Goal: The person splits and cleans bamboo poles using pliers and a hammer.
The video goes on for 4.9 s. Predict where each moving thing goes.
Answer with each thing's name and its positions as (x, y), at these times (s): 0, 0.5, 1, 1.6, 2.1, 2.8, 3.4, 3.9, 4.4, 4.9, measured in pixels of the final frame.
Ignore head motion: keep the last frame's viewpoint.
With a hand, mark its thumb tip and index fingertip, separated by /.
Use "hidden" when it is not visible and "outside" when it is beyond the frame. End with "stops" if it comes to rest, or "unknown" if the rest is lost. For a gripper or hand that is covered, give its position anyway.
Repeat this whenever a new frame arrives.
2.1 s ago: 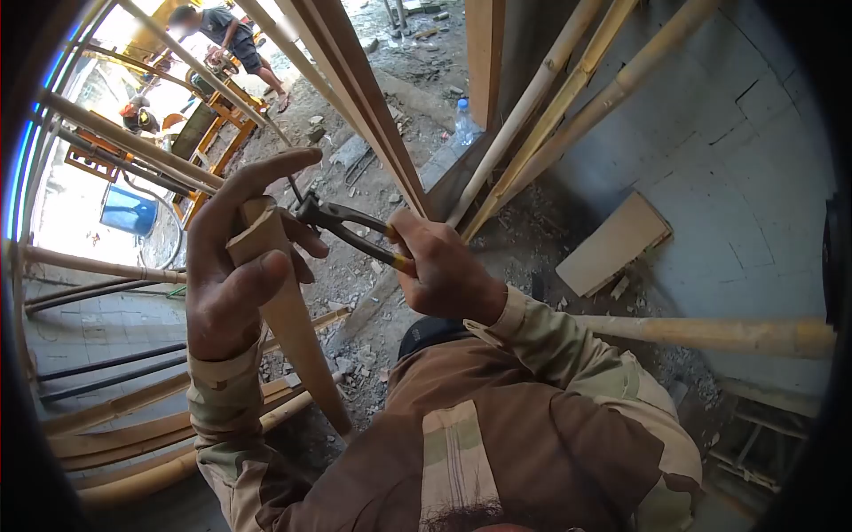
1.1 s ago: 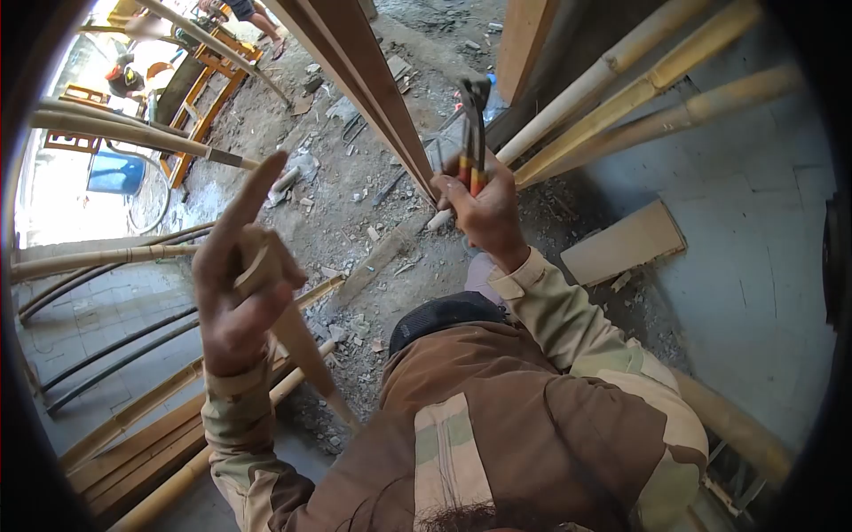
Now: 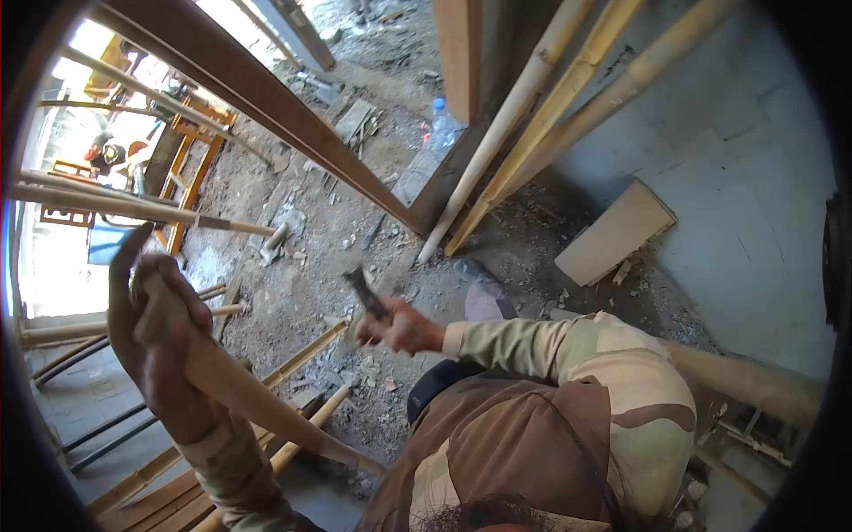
pliers with red and yellow handles: (369, 298) (529, 489) hidden hidden (615, 39) (424, 250) (452, 322) (373, 329) (237, 296) (225, 345)
tan bamboo length: (246, 392) outside (692, 173) (591, 93) (398, 241) stops
long split bamboo half: (282, 371) (282, 371) (282, 371) (282, 371) (282, 371) (282, 371) (172, 450) (158, 408) (156, 388) (165, 389)
right hand: (364, 325)/(363, 326) outside/(412, 493) unknown

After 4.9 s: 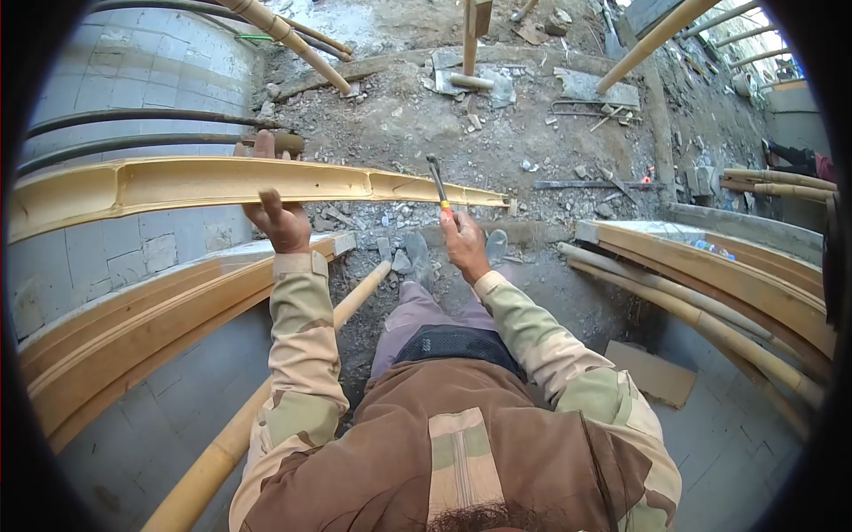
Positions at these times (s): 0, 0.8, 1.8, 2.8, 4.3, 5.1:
pliers with red and yellow handles: (441, 193) (495, 176) (416, 209) (409, 212) (109, 163) hidden
long split bamboo half: (273, 181) (308, 170) (315, 168) (308, 171) (68, 250) (37, 225)
left hand: (252, 195)/(239, 150) (254, 170)/(263, 152) stops
right hand: (443, 216)/(445, 228) (455, 198)/(465, 202) (415, 225)/(425, 222) (402, 235)/(414, 234) (144, 243)/(156, 204) (28, 275)/(37, 234)

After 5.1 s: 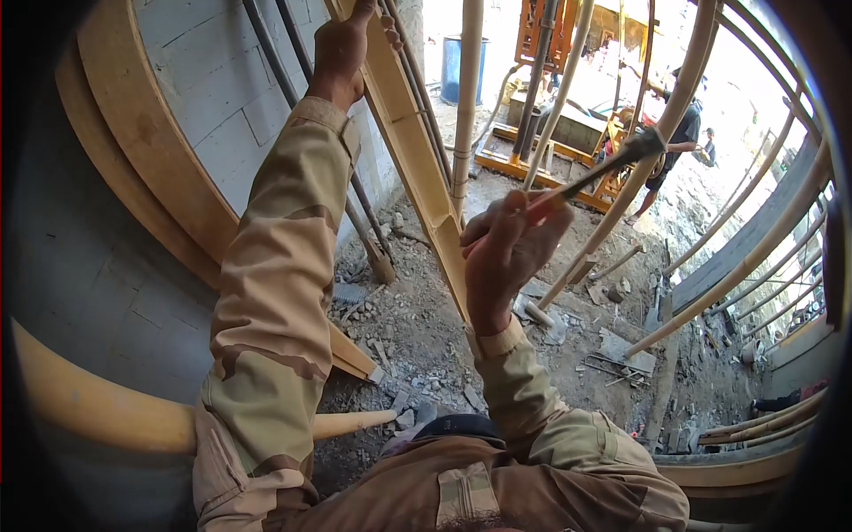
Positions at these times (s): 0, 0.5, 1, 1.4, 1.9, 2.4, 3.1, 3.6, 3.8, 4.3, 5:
pliers with red and yellow handles: (586, 180) (606, 214) (479, 167) (648, 164) (529, 191) (569, 245) (525, 169) (455, 195) (552, 175) (502, 158) (448, 174)
long split bamboo half: (406, 140) (409, 155) (357, 27) (368, 50) (401, 136) (401, 144) (409, 154) (421, 194) (419, 192) (419, 191) (415, 184)
left hand: outside/(375, 10) outside/(373, 10) outside/(376, 12) outside/(373, 16) outside/(372, 12) outside/(370, 14) outside/(378, 24) stops
right hand: (494, 192)/(512, 197) (489, 179)/(503, 193) (428, 189)/(453, 191) (583, 172)/(583, 182) (462, 193)/(472, 208) (472, 193)/(474, 209) (464, 199)/(476, 211) (453, 249)/(466, 221) (499, 235)/(505, 213) (461, 206)/(466, 201) (448, 217)/(457, 219)

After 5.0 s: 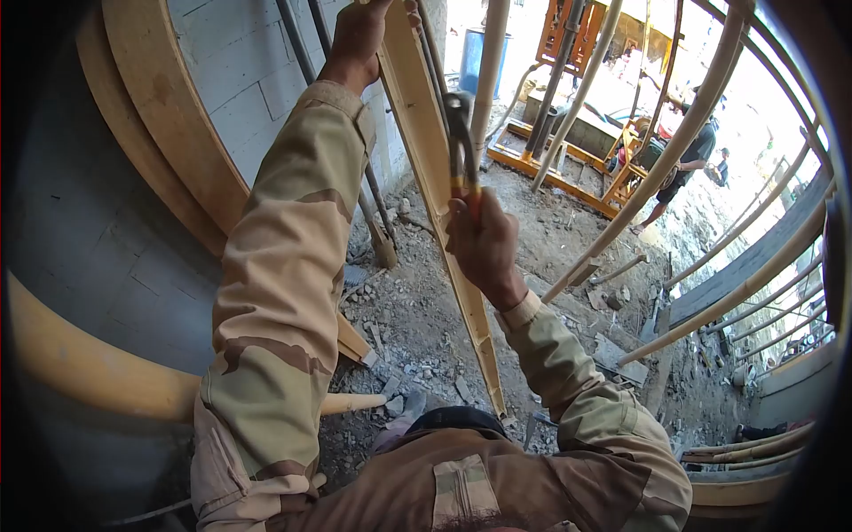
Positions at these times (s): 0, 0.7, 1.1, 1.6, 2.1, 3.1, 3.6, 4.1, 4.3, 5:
pliers with red and yellow handles: (462, 160) (512, 129) (498, 174) (552, 301) (583, 340) (583, 366) (539, 398) (504, 390) (507, 397) (503, 391)
long split bamboo half: (429, 166) (433, 169) (441, 174) (432, 171) (441, 173) (494, 203) (470, 273) (477, 293) (472, 278) (458, 261)
left hand: outside/(406, 7) outside/(408, 9) outside (371, 105)/(404, 101) (401, 109)/(414, 107) (442, 119)/(434, 113) (419, 172)/(417, 147) (462, 264)/(471, 250) (466, 273)/(467, 250) (460, 281)/(475, 252)
right hand: (458, 202)/(467, 205) (479, 174)/(481, 178) (473, 216)/(486, 211) (529, 322)/(535, 324) (557, 358)/(559, 363) (571, 372)/(565, 373) (534, 398)/(529, 402) (500, 392)/(495, 395) (502, 398)/(498, 399) (502, 386)/(498, 386)

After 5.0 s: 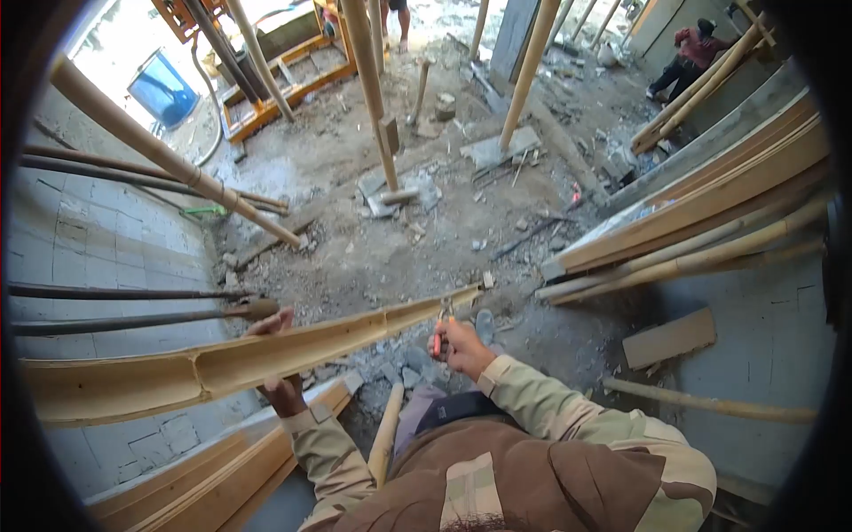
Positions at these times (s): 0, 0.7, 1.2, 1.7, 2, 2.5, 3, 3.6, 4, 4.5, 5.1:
pliers with red and yellow handles: (442, 327) (447, 337) (403, 336) (434, 326) (455, 297) (458, 286) (437, 300) (452, 313) (461, 314) (440, 328) (467, 315)
long split bamboo half: (253, 362) (307, 341) (305, 337) (306, 331) (315, 334) (334, 331) (332, 331) (307, 338) (299, 342) (310, 340) (308, 341)
left hand: (272, 388)/(257, 318) (254, 369)/(258, 320) (253, 365)/(260, 321) (249, 346)/(260, 321) (244, 343)/(258, 324) (243, 339)/(257, 324) (239, 344)/(257, 325) (240, 346)/(258, 326) (241, 354)/(259, 328) stops
right hand: (436, 326)/(434, 328) (432, 332)/(431, 333) (410, 334)/(411, 335) (444, 347)/(449, 339) (461, 316)/(467, 314) (465, 301)/(470, 297) (453, 307)/(453, 302) (461, 340)/(459, 334) (470, 342)/(470, 329) (449, 347)/(448, 323) (457, 340)/(457, 336)

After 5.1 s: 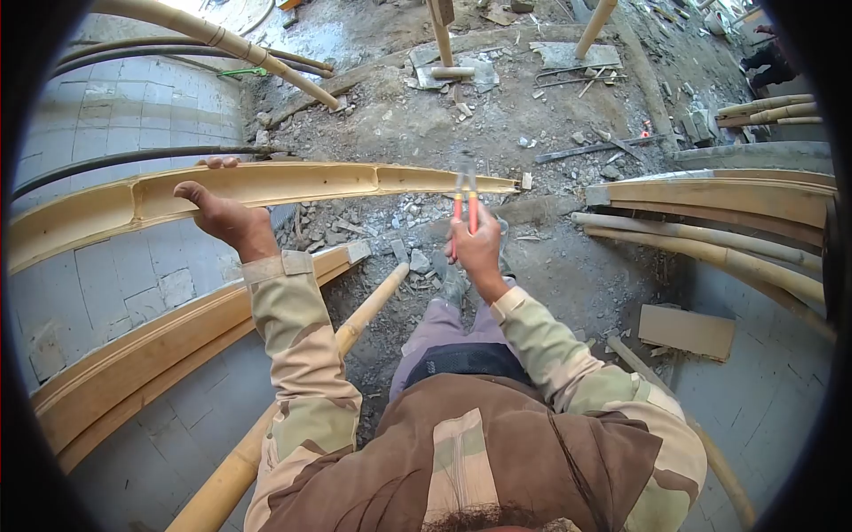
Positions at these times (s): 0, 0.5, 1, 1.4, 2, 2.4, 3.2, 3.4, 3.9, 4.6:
pliers with red and yellow handles: (466, 197) (428, 206) (444, 209) (441, 198) (434, 203) (448, 205) (478, 192) (417, 201) (466, 225) (500, 223)
long split bamboo half: (253, 184) (256, 182) (262, 186) (272, 190) (270, 178) (272, 175) (276, 179) (276, 176) (275, 177) (274, 155)
left hand: (173, 194)/(206, 164) (172, 194)/(202, 166) (318, 189)/(327, 184) (376, 176)/(389, 173) (385, 172)/(391, 166) (385, 170)/(391, 165) (380, 173)/(386, 168) (384, 170)/(391, 164) (376, 162)/(387, 161) (386, 166)/(388, 167)
right hand: (446, 223)/(448, 218) (438, 217)/(439, 214) (445, 228)/(444, 224) (437, 215)/(437, 202) (430, 213)/(429, 210) (442, 212)/(443, 199) (465, 203)/(467, 198) (423, 220)/(420, 212) (466, 248)/(470, 235) (496, 267)/(497, 266)

